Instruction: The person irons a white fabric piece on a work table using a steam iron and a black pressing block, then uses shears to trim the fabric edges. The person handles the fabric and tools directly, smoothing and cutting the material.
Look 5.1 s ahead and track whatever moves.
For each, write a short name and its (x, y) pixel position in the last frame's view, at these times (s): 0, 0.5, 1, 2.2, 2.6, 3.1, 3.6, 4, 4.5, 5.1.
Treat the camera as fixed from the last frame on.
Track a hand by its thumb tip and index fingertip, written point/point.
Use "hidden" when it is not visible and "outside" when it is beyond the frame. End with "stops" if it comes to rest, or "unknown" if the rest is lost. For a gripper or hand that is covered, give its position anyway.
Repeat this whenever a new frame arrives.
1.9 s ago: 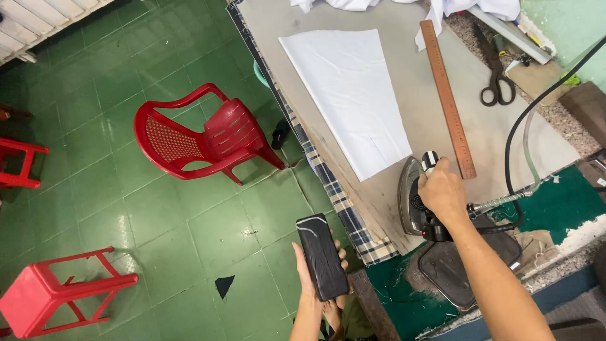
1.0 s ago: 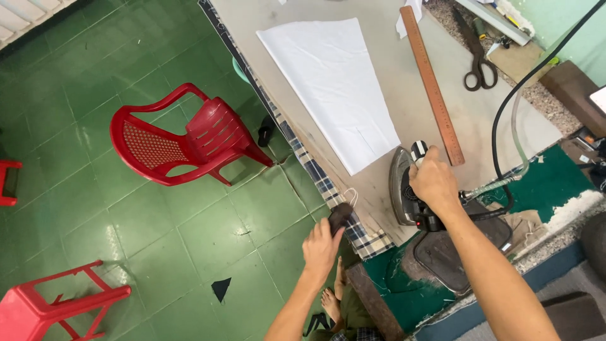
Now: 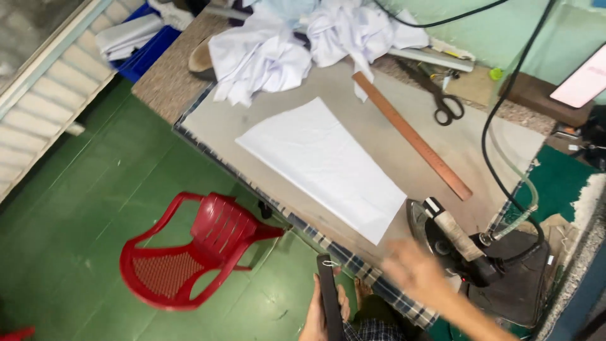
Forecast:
steam iron: (447, 242) (447, 242) (447, 242) (452, 251) (441, 224) (438, 321) (522, 274) (519, 277) (389, 210) (274, 159)
black pressing block: (329, 296) (307, 238) (283, 140) (416, 133) stops
white thread scrap: (329, 264) (350, 250) hidden hidden hidden hidden hidden hidden hidden hidden
left hand: (319, 276)/(342, 268) (303, 216)/(318, 233) (276, 128)/(302, 128) (352, 148)/(355, 126) (383, 188)/(392, 165) (465, 251)/(470, 221) (469, 254)/(470, 222) (455, 253)/(462, 224) (331, 167)/(330, 146) (240, 129)/(236, 116)
right hand: (385, 265)/(380, 247) (351, 256)/(349, 263) (374, 313)/(392, 300) (450, 232)/(469, 225) (452, 200)/(462, 216) (445, 297)/(453, 314) (534, 253)/(547, 268) (527, 257)/(544, 273) (381, 198)/(401, 193) (255, 154)/(270, 153)

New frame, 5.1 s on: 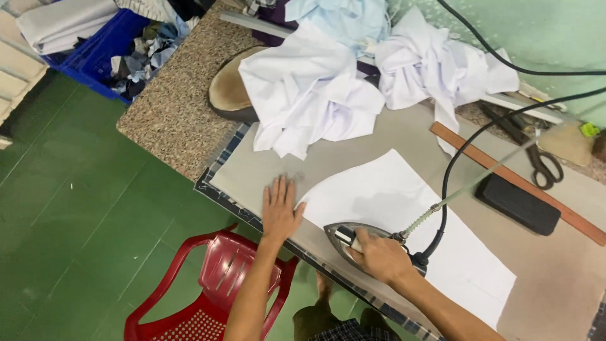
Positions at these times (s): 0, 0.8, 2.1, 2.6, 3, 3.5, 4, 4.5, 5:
steam iron: (369, 250) (310, 212) (440, 298) (449, 302) (444, 293) (446, 294) (442, 301) (413, 281) (377, 260)
black pressing block: (517, 204) (517, 204) (517, 204) (517, 204) (522, 210) (471, 187) outside outside (442, 308)
left hand: (306, 200)/(292, 178) (264, 188)/(250, 170) (336, 216)/(315, 197) (369, 198)/(352, 177) (479, 211)/(518, 187) (452, 201)/(458, 173) outside/(325, 333) outside (469, 334)/(480, 313)
right hand: (346, 247)/(357, 239) (293, 211)/(302, 195) (422, 298)/(429, 290) (425, 301)/(432, 294) (434, 293)/(424, 283) (427, 300)/(425, 283) (419, 296)/(420, 278) (389, 276)/(406, 270) (353, 254)/(371, 245)

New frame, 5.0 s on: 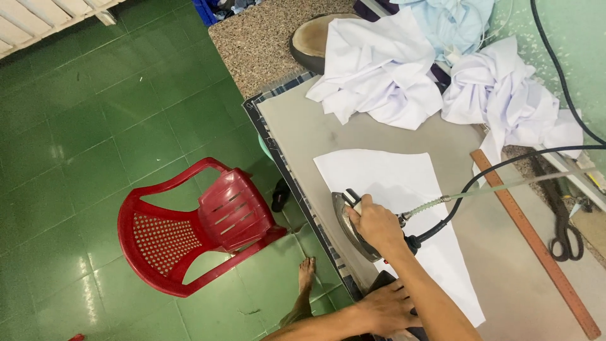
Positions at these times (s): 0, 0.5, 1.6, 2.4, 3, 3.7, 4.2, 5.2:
steam iron: (365, 225) (362, 216) (335, 171) (329, 163) (320, 148) (317, 151) (370, 227) (397, 281)
black pressing block: (400, 305) (401, 297) (387, 260) (378, 251) (378, 251) (384, 262) (306, 199) (328, 174)
left hand: (414, 333)/(434, 321) (405, 324)/(420, 313) (380, 268)/(384, 237) (363, 239)/(360, 213) (362, 237)/(358, 213) (390, 290)/(410, 260) (312, 219)/(306, 181) outside
right hand: (347, 208)/(365, 212) (349, 204)/(364, 204) (323, 160)/(338, 160) (315, 149)/(331, 133) (307, 138)/(322, 132) (303, 137)/(317, 130) (355, 223)/(366, 213) (377, 269)/(392, 266)

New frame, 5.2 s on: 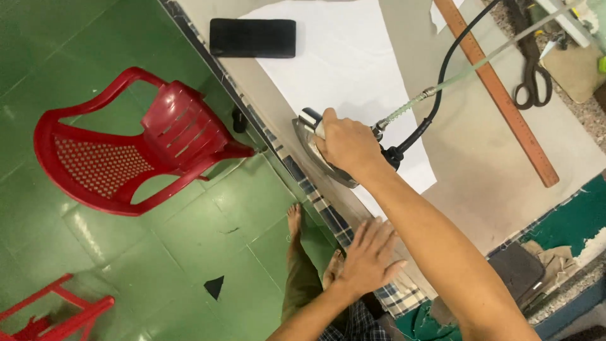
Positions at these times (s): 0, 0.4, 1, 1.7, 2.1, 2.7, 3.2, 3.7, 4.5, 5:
steam iron: (336, 147) (353, 167) (368, 192) (379, 205) (384, 215) (384, 210) (387, 207) (383, 212) (342, 147) (310, 85)
black pressing block: (253, 38) (253, 38) (253, 38) (253, 38) (253, 38) (253, 38) (253, 38) (254, 35) (238, 18) (239, 18)
left hand: (405, 260)/(396, 229) (432, 279)/(423, 248) (434, 286)/(428, 261) (433, 293)/(426, 280) (428, 308)/(424, 289) (341, 300)/(351, 292) (269, 147)/(275, 143) (280, 50)/(279, 10) (248, 29)/outside (253, 32)/outside
right hand: (313, 136)/(331, 131) (337, 160)/(349, 151) (353, 185)/(363, 178) (362, 198)/(372, 193) (367, 206)/(380, 201) (363, 200)/(387, 193) (367, 203)/(383, 194) (353, 221)/(370, 211) (328, 146)/(330, 137) (284, 59)/(306, 65)

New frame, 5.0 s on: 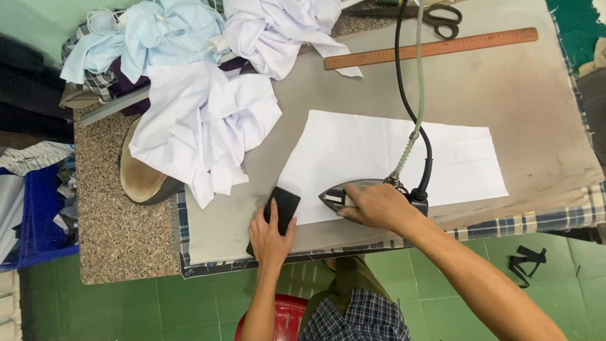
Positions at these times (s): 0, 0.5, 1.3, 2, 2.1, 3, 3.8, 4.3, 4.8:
steam iron: (369, 201) (445, 166) (493, 172) (504, 170) (504, 169) (505, 169) (539, 167) (576, 132) (590, 129)
black pressing block: (274, 222) (326, 187) (379, 146) (377, 148) (377, 148) (376, 148) (373, 148) (470, 155) (487, 158)
left hand: (294, 218)/(274, 199) (347, 189)/(331, 167) (404, 145)/(391, 123) (401, 148)/(391, 122) (401, 148)/(390, 123) (400, 148)/(390, 123) (399, 150)/(387, 126) (502, 153)/(487, 130) (529, 147)/(495, 134)
right hand: (342, 212)/(348, 194) (425, 148)/(442, 154) (486, 156)/(503, 162) (502, 149)/(521, 156) (504, 148)/(521, 155) (503, 146)/(523, 154) (530, 150)/(547, 152) (562, 116)/(575, 111) (580, 111)/(581, 103)

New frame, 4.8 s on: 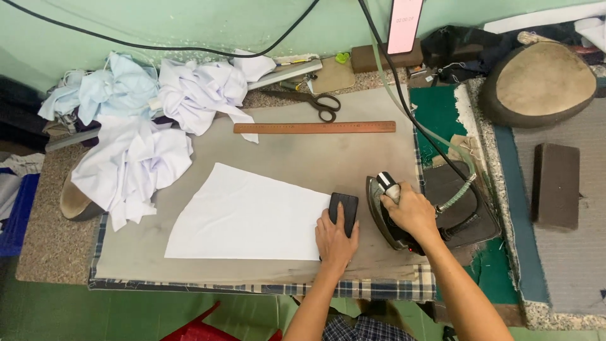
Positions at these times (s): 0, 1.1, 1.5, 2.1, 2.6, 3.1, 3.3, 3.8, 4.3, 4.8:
steam iron: (396, 214) (396, 214) (356, 217) (189, 237) (171, 221) (228, 219) (261, 220) (277, 226) (214, 210) (206, 185)
black pressing block: (339, 224) (295, 230) (187, 243) (130, 249) (130, 255) (130, 255) (130, 255) (130, 255) (128, 253) (166, 244)
left hand: (357, 222)/(339, 206) (308, 238)/(299, 215) (194, 240)/(179, 226) (134, 245)/(117, 239) (140, 241)/(119, 232) (215, 218)/(201, 200) (217, 217)/(202, 200) (216, 217)/(203, 201) (157, 229)/(131, 219) (176, 240)/(160, 222)
right hand: (383, 198)/(398, 191) (382, 198)/(401, 188) (344, 202)/(362, 193) (170, 248)/(184, 229) (152, 223)/(168, 216) (212, 208)/(230, 209) (247, 208)/(266, 209) (259, 215)/(276, 212) (184, 214)/(204, 203) (182, 183)/(201, 173)

